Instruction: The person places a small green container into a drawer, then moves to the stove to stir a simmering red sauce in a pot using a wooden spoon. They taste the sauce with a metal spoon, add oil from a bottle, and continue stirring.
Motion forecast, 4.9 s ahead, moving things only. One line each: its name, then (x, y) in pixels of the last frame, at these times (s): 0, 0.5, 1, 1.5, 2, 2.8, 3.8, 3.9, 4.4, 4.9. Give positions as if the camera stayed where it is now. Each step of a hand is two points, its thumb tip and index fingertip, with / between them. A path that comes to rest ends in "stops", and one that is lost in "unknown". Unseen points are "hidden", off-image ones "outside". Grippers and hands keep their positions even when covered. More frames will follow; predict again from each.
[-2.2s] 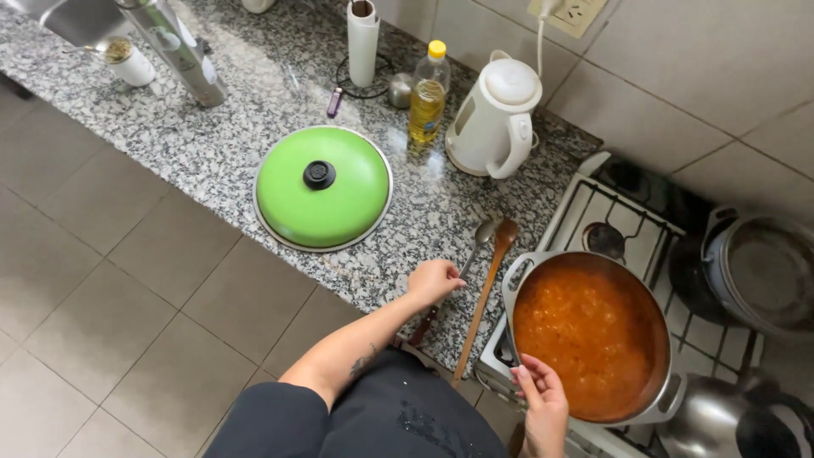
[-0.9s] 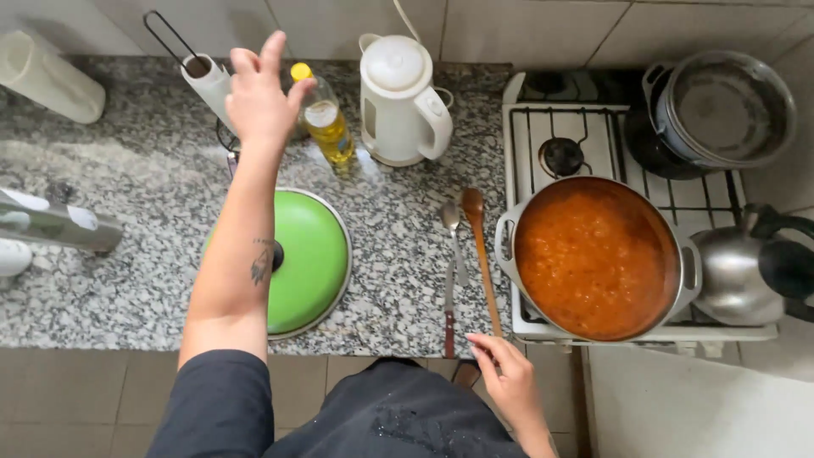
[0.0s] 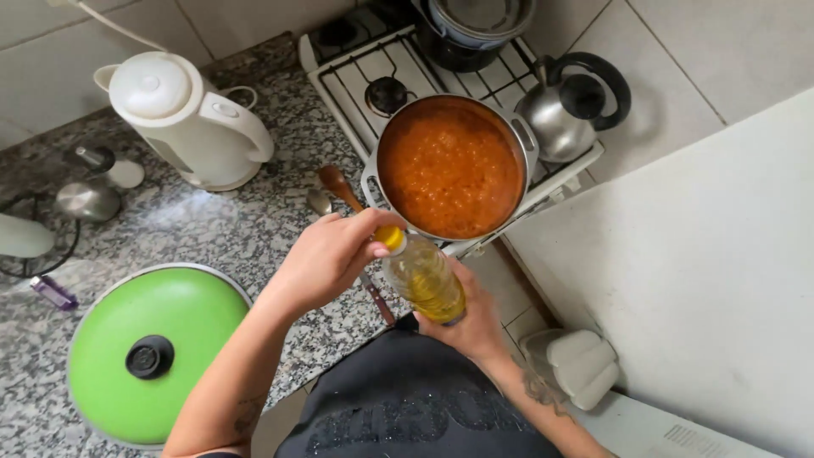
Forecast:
clear plastic oil bottle: (426, 280) (483, 253) (509, 247) (520, 176) (543, 229) (533, 166) outside outside outside outside
yellow bottle cap: (389, 237) (352, 260) (324, 278) (314, 302) (331, 293) (364, 288) outside outside outside outside
left hand: (394, 243)/(400, 218) (441, 189)/(421, 199) (319, 269)/(326, 290) (307, 293)/(318, 313) (325, 284)/(333, 305) (375, 296)/(361, 274) outside outside outside outside
right hand: (412, 314)/(445, 252) (480, 296)/(509, 242) (508, 283)/(526, 234) (511, 222)/(543, 175) (542, 269)/(566, 219) (504, 212)/(542, 152) outside outside outside outside

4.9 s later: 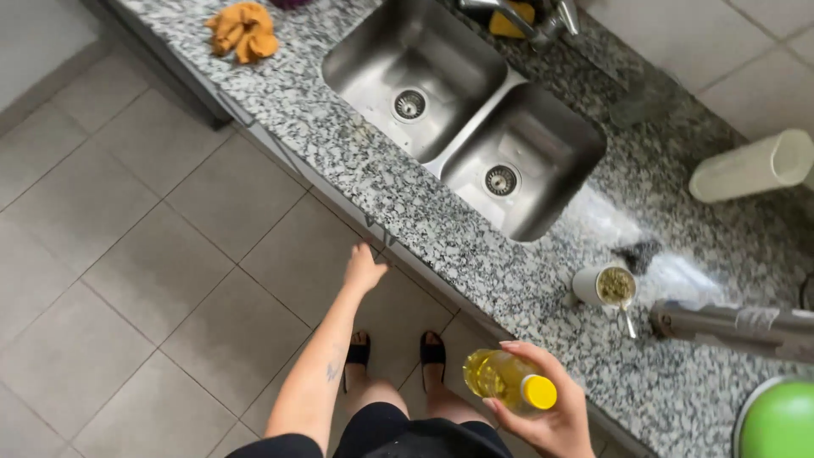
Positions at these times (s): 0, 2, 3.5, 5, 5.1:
white cabinet door: (430, 279) (422, 354) hidden hidden hidden
left hand: (396, 266)/(375, 241) (358, 378)/(353, 392) outside unknown
right hand: (487, 404)/(508, 353) (373, 252)/(383, 255) outside outside outside

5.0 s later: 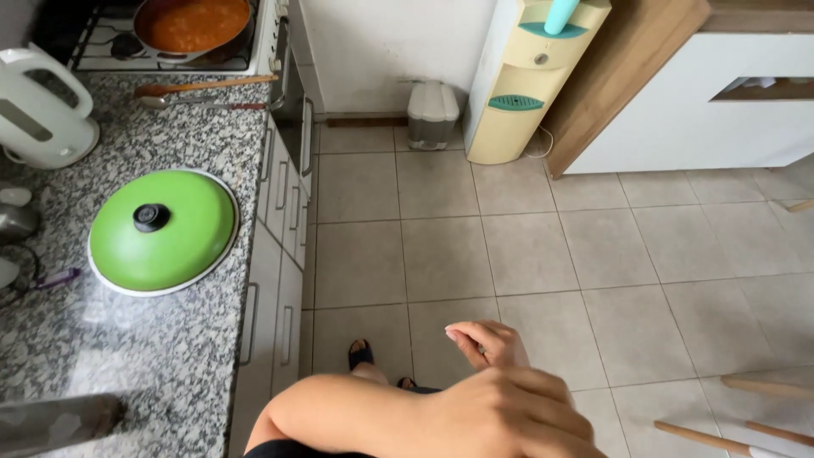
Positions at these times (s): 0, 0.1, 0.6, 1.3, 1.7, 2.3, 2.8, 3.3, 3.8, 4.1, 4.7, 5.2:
long wooden spoon: (203, 85) (203, 85) (203, 85) (203, 85) (203, 85) (198, 86) (188, 82) (192, 12) (181, 67) outside (198, 16) outside
left hand: outside/(595, 430) (582, 416)/(559, 381) (365, 178)/(364, 174) (102, 68)/(127, 104) (155, 75)/(154, 74) (116, 81)/(143, 91) (142, 90)/(136, 77) (143, 81)/(144, 71) (145, 76)/(135, 67) (146, 81)/(140, 76) (149, 90)/(148, 84) (153, 94)/(152, 90)
right hand: (492, 343)/(458, 329) (519, 315)/(502, 323) (358, 197)/(350, 193) outside (232, 39)/(232, 40) (246, 70)/(246, 65) (232, 61)/(231, 63) (239, 7)/(238, 11) (232, 50)/(229, 52) outside outside outside

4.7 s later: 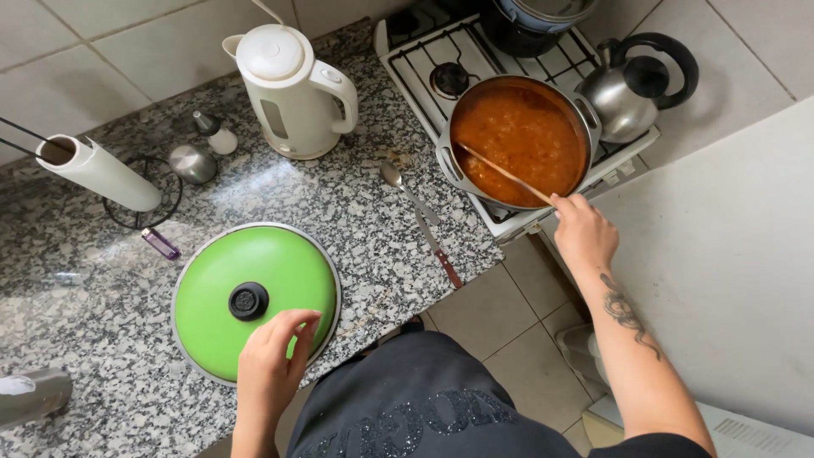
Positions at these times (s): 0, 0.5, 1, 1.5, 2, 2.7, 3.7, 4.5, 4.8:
long wooden spoon: (509, 176) (538, 143) (583, 165) (552, 180) (521, 202) (560, 179) (612, 165) (582, 205) (535, 184)
left hand: (310, 327)/(317, 321) (309, 332)/(315, 325) (322, 327)/(329, 320) (330, 324)/(336, 318) (343, 316)/(346, 312) (348, 316)/(349, 312) (339, 321)/(344, 315) (331, 330)/(335, 324) (325, 332)/(330, 326)
right hand: (563, 210)/(554, 199) (584, 189)/(575, 170) (620, 224)/(614, 207) (590, 235)/(585, 216) (566, 244)/(558, 227) (613, 222)/(601, 207) (651, 197)/(636, 188) (660, 214)/(623, 216) (579, 194)/(570, 191)

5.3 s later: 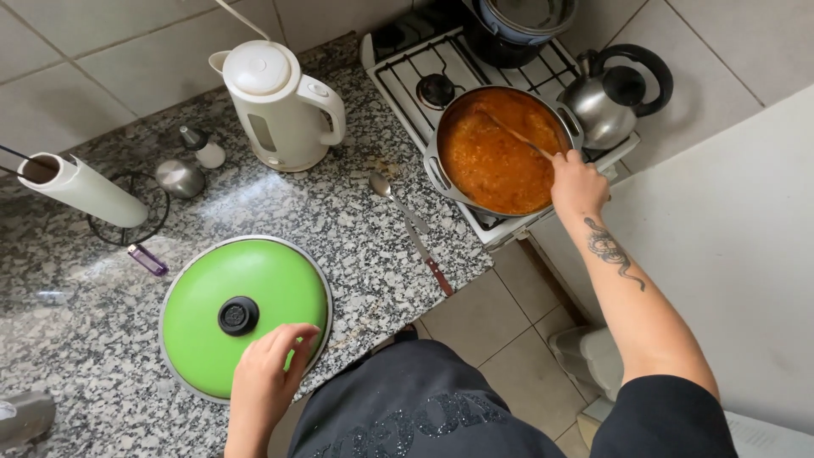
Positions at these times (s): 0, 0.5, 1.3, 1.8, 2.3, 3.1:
long wooden spoon: (527, 141) (549, 177) (548, 218) (566, 166) (563, 205) (551, 213)
left hand: (309, 342)/(313, 337) (319, 332)/(323, 326) (340, 324)/(341, 319) (334, 332)/(334, 328) (343, 331)/(344, 327) (346, 332)/(346, 327)
right hand: (570, 176)/(559, 159) (587, 220)/(579, 207) (604, 254)/(590, 241) (614, 208)/(601, 196) (608, 249)/(599, 238) (567, 277)/(572, 265)

